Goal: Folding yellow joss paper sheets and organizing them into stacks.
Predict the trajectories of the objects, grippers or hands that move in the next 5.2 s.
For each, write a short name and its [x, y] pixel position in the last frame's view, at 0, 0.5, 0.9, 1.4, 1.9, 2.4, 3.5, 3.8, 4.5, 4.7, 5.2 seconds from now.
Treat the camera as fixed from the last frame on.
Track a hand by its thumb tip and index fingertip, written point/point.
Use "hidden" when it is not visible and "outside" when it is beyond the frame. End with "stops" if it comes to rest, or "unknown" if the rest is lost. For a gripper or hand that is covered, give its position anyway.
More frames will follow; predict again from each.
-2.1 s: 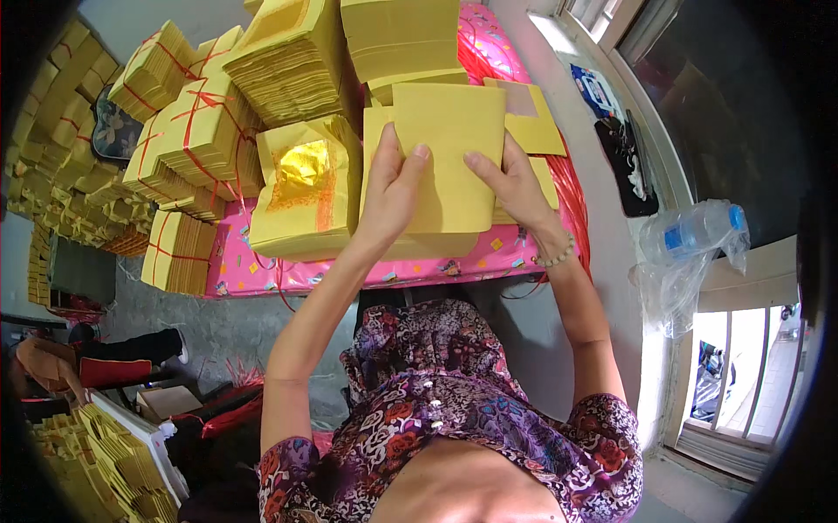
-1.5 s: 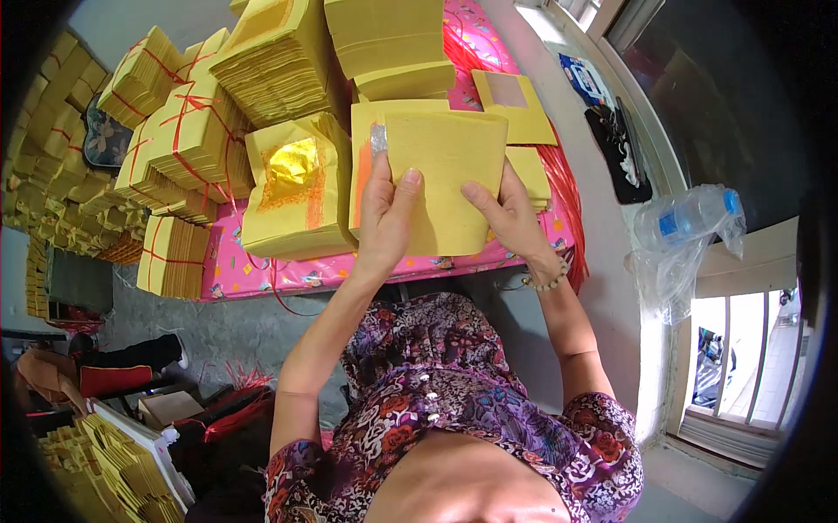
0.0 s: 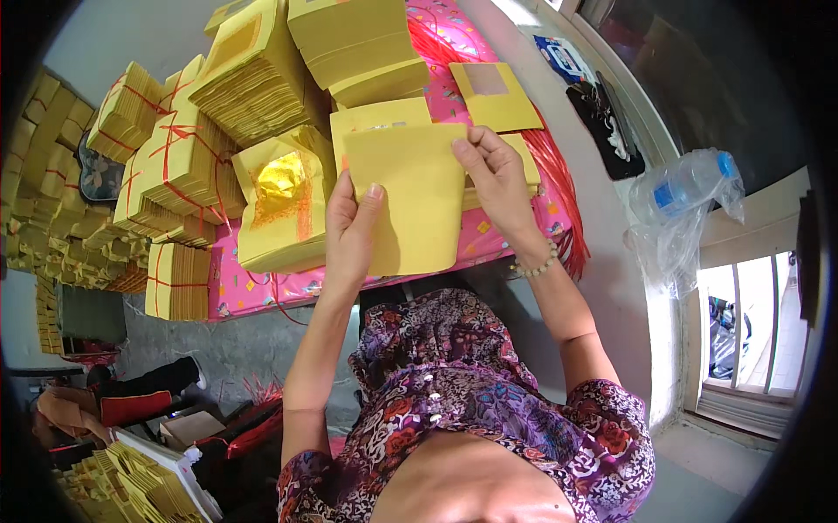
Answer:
bunch of yellow joss paper with silver foil: [403, 199] [400, 190] [398, 178] [392, 164] [380, 153] [453, 183] [487, 164] [486, 166] [491, 154] stops
bunch of yellow joss paper with silver foil: [380, 118] [380, 118] [380, 118] [380, 118] [380, 118] [380, 118] [380, 118] [380, 118] [380, 118] [380, 118] [384, 165]
left hand: [378, 184]/[379, 159] [368, 173]/[369, 148] [366, 164]/[370, 142] [362, 153]/[365, 135] [345, 146]/[345, 130] [430, 158]/[431, 141] [378, 191]/[383, 179] [380, 192]/[384, 182] [375, 221]/[370, 194] [372, 238]/[369, 203] [357, 238]/[361, 209]
right hand: [455, 143]/[446, 146] [434, 186]/[449, 205] [429, 188]/[430, 203] [433, 190]/[440, 218] [441, 192]/[437, 213] [487, 154]/[478, 142] [520, 160]/[526, 158] [518, 167]/[534, 159] [483, 176]/[487, 161] [457, 214]/[457, 191] [448, 210]/[453, 205]

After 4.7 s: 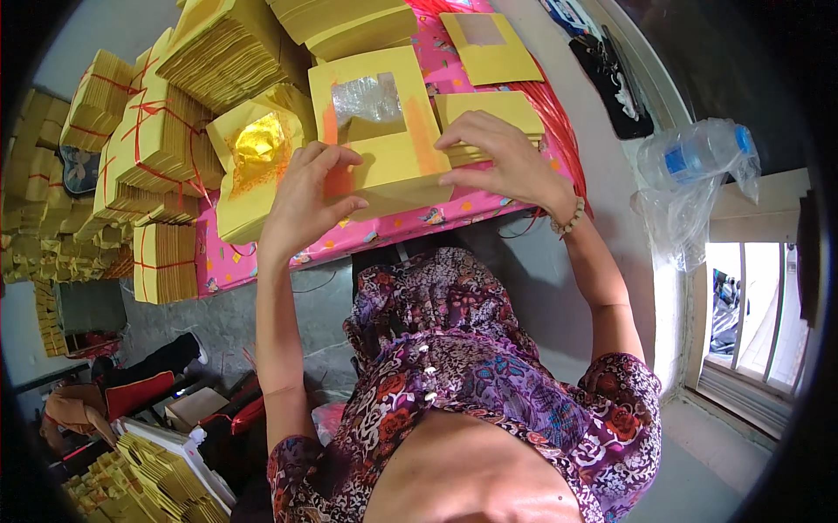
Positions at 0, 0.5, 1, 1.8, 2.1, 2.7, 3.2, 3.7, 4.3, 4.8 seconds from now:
bunch of yellow joss paper with silver foil: [373, 115] [372, 118] [373, 118] [372, 116] [371, 116] [370, 99] [374, 97] [377, 88] [359, 52] [395, 58]
left hand: [358, 200]/[353, 162] [342, 201]/[344, 169] [337, 200]/[343, 165] [340, 198]/[343, 167] [341, 201]/[344, 164] [350, 147]/[356, 132] [344, 154]/[350, 121] [338, 105]/[339, 98] [328, 79]/[329, 74] [349, 98]/[319, 77]
right hand: [451, 171]/[451, 145] [441, 167]/[447, 160] [437, 149]/[448, 148] [437, 145]/[444, 146] [436, 145]/[444, 145] [436, 145]/[420, 118] [425, 125]/[407, 103] [411, 109]/[407, 94] [384, 79]/[383, 71] [389, 85]/[395, 59]

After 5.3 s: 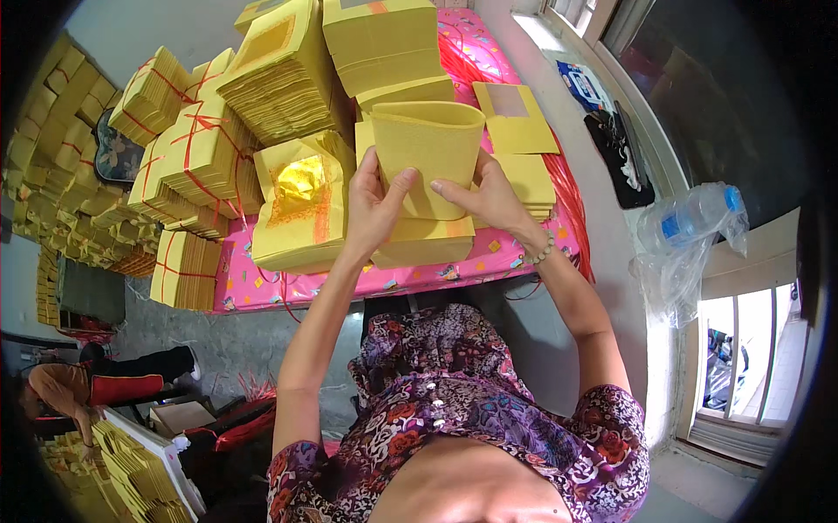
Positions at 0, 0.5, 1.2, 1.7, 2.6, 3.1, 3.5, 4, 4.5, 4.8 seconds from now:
bunch of yellow joss paper with silver foil: [426, 160] [426, 170] [430, 169] [429, 152] [438, 164] [443, 176] [437, 183] [434, 189] [426, 192] [427, 195]
left hand: [414, 170]/[406, 144] [410, 179]/[403, 149] [410, 178]/[403, 148] [413, 139]/[415, 133] [420, 157]/[420, 136] [419, 176]/[417, 146] [413, 177]/[415, 152] [416, 180]/[416, 155] [411, 185]/[406, 156] [410, 188]/[407, 160]
right hand: [436, 187]/[439, 143] [436, 191]/[435, 159] [438, 189]/[437, 162] [436, 148]/[436, 130] [447, 170]/[444, 148] [452, 187]/[450, 163] [453, 178]/[446, 171] [455, 176]/[447, 170] [460, 160]/[450, 156] [465, 143]/[461, 158]

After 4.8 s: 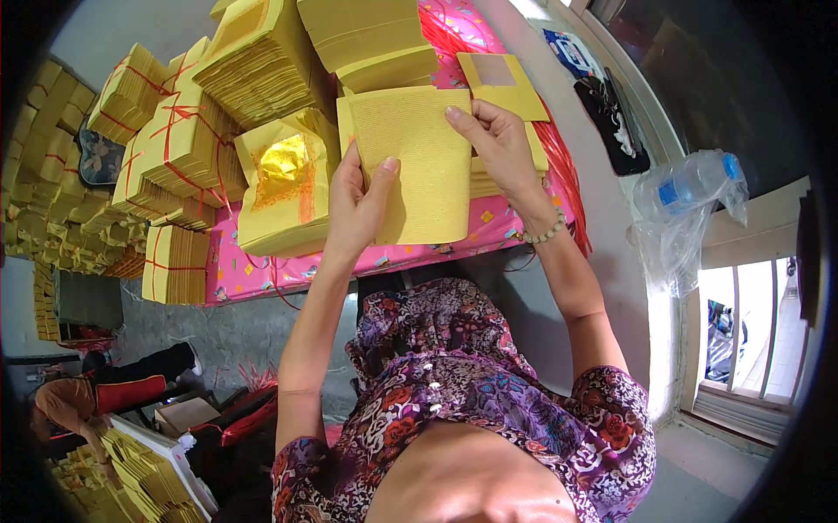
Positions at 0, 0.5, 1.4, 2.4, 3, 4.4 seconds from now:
bunch of yellow joss paper with silver foil: [412, 166] [406, 162] [406, 147] [406, 135] [395, 130] [494, 138]
left hand: [395, 160]/[390, 131] [385, 153]/[384, 130] [384, 133]/[390, 121] [382, 125]/[381, 108] [368, 125]/[367, 112] [405, 149]/[399, 136]
right hand: [451, 111]/[447, 126] [441, 148]/[437, 160] [439, 145]/[435, 164] [450, 159]/[442, 170] [453, 175]/[454, 193] [530, 132]/[530, 129]

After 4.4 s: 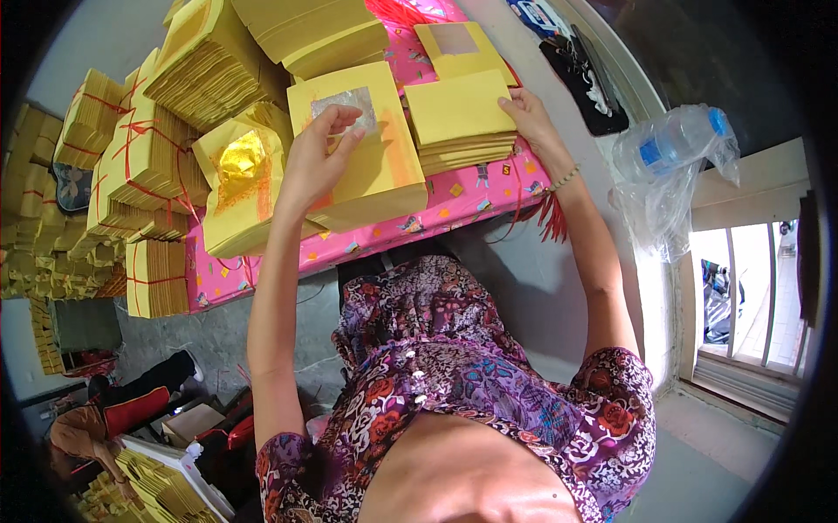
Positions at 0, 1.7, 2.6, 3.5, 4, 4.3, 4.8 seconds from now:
bunch of yellow joss paper with silver foil: [460, 107] [459, 125] [443, 115] stops
left hand: [361, 129]/[354, 118] [363, 154]/[361, 139] [351, 213]/[325, 159] [337, 212]/[303, 173] [340, 217]/[302, 176] [337, 216]/[303, 173] [340, 215]/[327, 162]
right hand: [498, 98]/[499, 95] [491, 110]/[501, 98] [456, 113]/[458, 103] unknown

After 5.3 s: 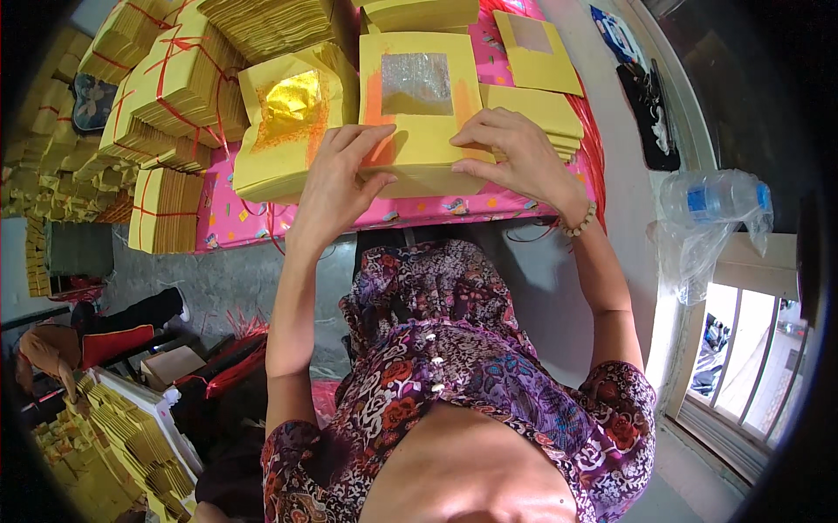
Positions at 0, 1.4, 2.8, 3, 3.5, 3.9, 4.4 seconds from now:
left hand: [387, 177]/[390, 129] [368, 152]/[377, 139] stops
right hand: [462, 169]/[466, 142] [456, 134]/[467, 142] [453, 137]/[467, 147] [453, 138]/[466, 147] [454, 141]/[464, 147] [453, 152]/[459, 146] [454, 161]/[460, 141]

